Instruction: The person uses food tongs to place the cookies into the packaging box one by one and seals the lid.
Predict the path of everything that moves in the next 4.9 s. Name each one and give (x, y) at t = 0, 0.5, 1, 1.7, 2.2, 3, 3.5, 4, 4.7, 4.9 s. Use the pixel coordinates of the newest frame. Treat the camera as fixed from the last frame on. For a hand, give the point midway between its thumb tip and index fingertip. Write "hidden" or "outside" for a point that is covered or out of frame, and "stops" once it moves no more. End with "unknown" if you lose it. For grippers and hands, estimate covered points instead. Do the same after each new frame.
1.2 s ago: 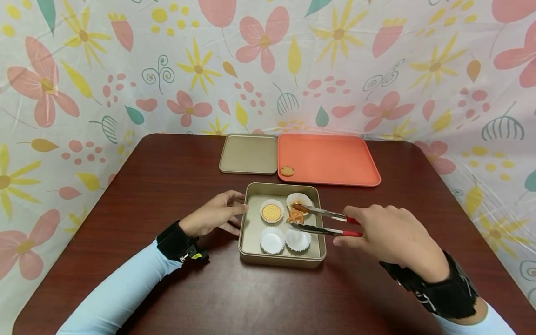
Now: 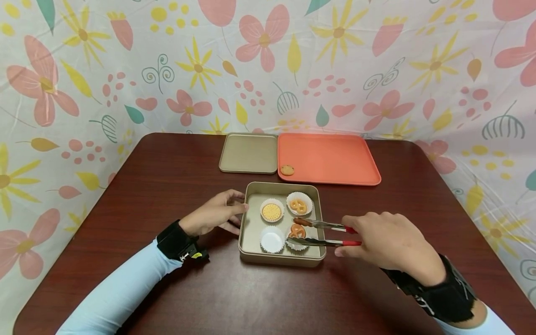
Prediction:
red-handled metal tongs: (333, 234) (332, 236) (331, 236) (329, 223) (327, 198) (320, 164) (318, 162) (314, 168) stops
right hand: (349, 246) (347, 248) (347, 247) (344, 233) (342, 211) (335, 174) (332, 172) (328, 177) stops

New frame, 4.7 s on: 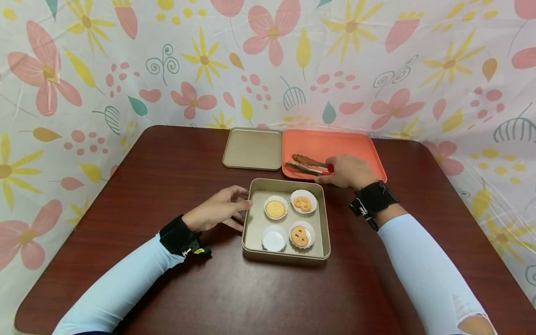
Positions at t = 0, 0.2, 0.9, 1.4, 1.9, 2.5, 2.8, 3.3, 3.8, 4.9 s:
red-handled metal tongs: (318, 168) (318, 168) (319, 168) (326, 164) (327, 159) (327, 160) (325, 163) (321, 176) (317, 193) (315, 230)
plain round golden-brown cookie: (292, 166) (293, 164) (293, 163) (301, 156) (302, 150) (299, 149) (293, 154) (285, 166) (278, 185) (276, 226)
right hand: (330, 175) (330, 175) (331, 177) (336, 173) (339, 167) (341, 170) (340, 176) (339, 191) (334, 206) (330, 240)

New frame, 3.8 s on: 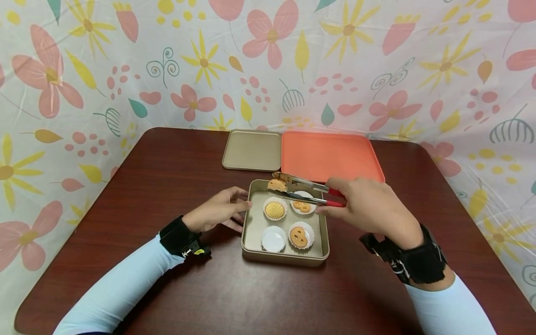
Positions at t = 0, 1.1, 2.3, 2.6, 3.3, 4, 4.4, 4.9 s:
red-handled metal tongs: (316, 194) (313, 230) (310, 236) (310, 237) (307, 213) (310, 156) (332, 139) (363, 132)
plain round golden-brown cookie: (277, 185) (275, 227) (277, 237) (278, 242) stops
right hand: (333, 206) (328, 240) (328, 249) (326, 248) (324, 224) (324, 172) (341, 152) (369, 147)

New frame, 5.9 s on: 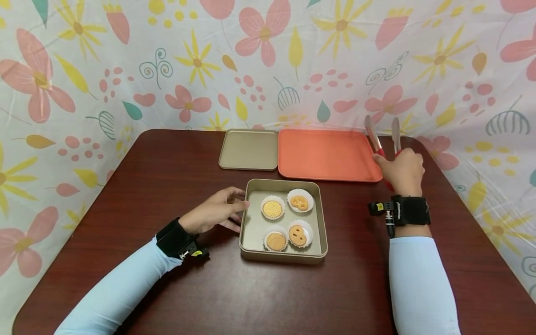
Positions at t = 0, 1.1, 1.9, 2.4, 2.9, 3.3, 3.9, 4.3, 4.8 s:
red-handled metal tongs: (387, 147) (397, 166) (394, 168) (394, 170) (394, 179) stops
left hand: (256, 200) (256, 200) (256, 199) (256, 199) (241, 173) (231, 163) (230, 159) (229, 164) (224, 165)
right hand: (395, 157) (404, 173) (403, 177) (404, 175) (410, 158) (407, 150) (406, 146) (403, 144) (398, 145)

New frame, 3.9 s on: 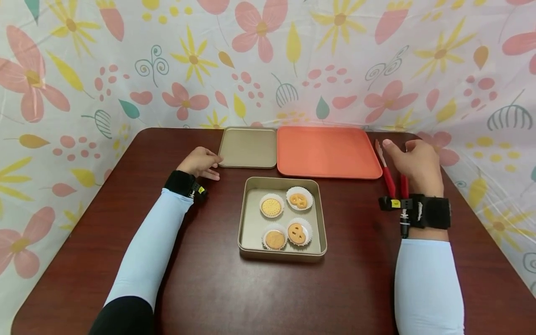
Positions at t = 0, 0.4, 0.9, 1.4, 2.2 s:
gold square tin lid: (248, 148) (248, 148) (246, 150) (242, 150) (247, 136)
left hand: (228, 157) (228, 162) (222, 163) (224, 155) (226, 144)
right hand: (407, 142) (403, 140) (398, 142) (385, 143) (361, 143)

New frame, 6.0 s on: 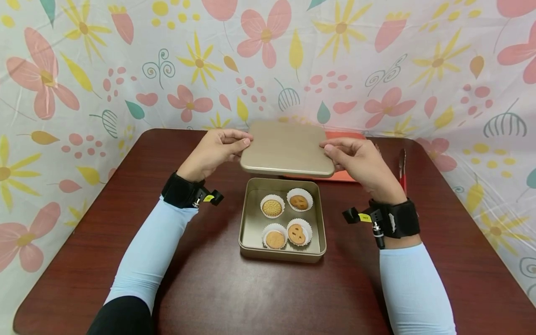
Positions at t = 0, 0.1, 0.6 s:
gold square tin lid: (287, 147) (287, 150) (289, 161)

